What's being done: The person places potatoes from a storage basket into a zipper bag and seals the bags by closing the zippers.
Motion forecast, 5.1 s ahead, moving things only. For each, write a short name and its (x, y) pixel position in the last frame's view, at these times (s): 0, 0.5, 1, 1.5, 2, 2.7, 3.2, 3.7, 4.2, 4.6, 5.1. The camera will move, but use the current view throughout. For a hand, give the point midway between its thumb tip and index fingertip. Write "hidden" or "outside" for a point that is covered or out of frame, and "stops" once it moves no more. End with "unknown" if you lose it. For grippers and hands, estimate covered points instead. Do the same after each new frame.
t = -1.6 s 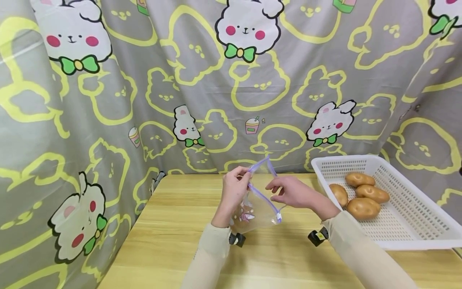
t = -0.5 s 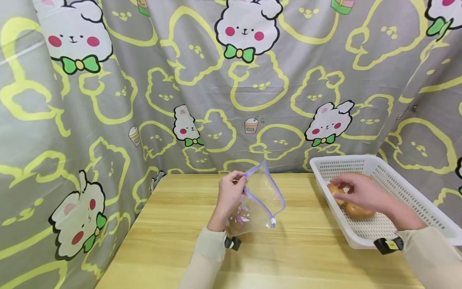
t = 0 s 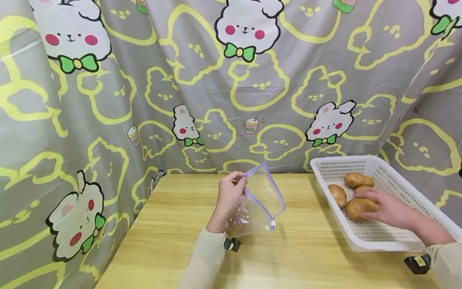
brown potato: (362, 209) (361, 210) (358, 211) (360, 218) (360, 222) (364, 209) (352, 197) (318, 187) (294, 187) (282, 188) (270, 192)
right hand: (360, 209) (361, 210) (361, 213) (362, 219) (361, 220) (364, 208) (351, 197) (318, 188) (294, 186) (282, 185) (270, 191)

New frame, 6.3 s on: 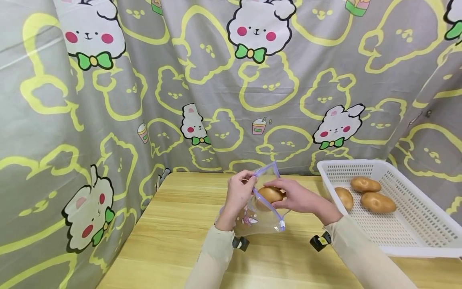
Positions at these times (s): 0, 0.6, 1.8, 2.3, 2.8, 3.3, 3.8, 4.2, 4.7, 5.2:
brown potato: (269, 198) (266, 204) (252, 213) stops
right hand: (269, 197) (267, 201) (304, 191) (346, 199) (358, 206) (357, 204) (352, 199) (345, 198) (341, 194) (340, 194)

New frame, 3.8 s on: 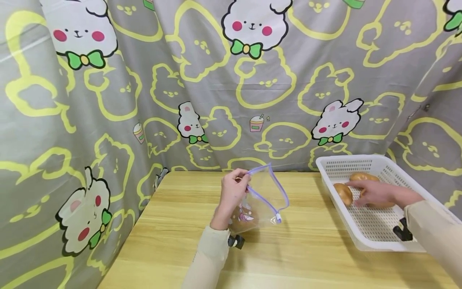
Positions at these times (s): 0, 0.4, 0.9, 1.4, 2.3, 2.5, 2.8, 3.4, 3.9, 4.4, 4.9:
brown potato: (343, 194) (343, 194) (343, 193) (342, 192) (347, 185) (351, 178) (342, 175) (308, 182) (283, 188) (271, 200) (268, 205)
right hand: (351, 195) (345, 195) (341, 191) (339, 191) (347, 184) (352, 177) (344, 175) (311, 183) (286, 189) (272, 200) (267, 205)

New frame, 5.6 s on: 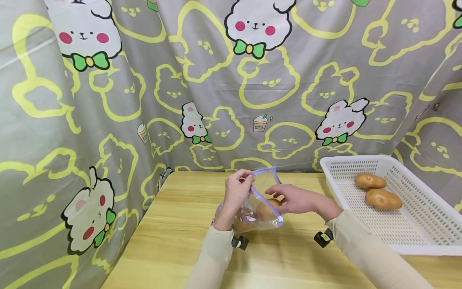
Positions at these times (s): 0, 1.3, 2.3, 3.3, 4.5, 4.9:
brown potato: (383, 200) (383, 200) (383, 199) (378, 205) (356, 191) (354, 185)
right hand: (269, 204) (353, 180) (374, 195) (374, 203) (355, 191) (353, 187)

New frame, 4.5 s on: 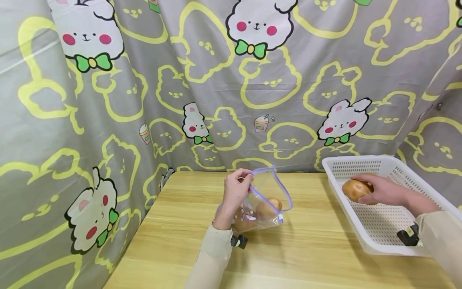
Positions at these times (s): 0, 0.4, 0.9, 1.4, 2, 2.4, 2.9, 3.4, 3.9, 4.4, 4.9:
brown potato: (359, 191) (357, 186) (336, 190) (312, 190) (287, 189) (276, 189) (270, 191) (268, 194) (269, 194) (260, 198) (254, 202)
right hand: (357, 191) (355, 188) (335, 190) (311, 191) (286, 189) (274, 188) (268, 190) (269, 192) (269, 192) (272, 191) (291, 183)

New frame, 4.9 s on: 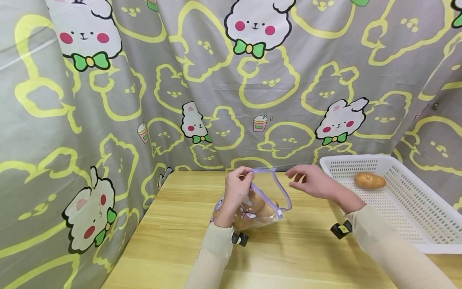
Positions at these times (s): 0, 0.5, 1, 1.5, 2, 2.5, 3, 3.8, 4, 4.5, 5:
brown potato: (370, 181) (370, 181) (370, 181) (367, 179) (366, 179) (365, 180) (356, 181) (352, 185) (352, 189) (356, 181) (340, 185)
right hand: (289, 182) (333, 167) (357, 174) (365, 179) (368, 183) (370, 182) (360, 183) (357, 187) (358, 190) (361, 184) (343, 187)

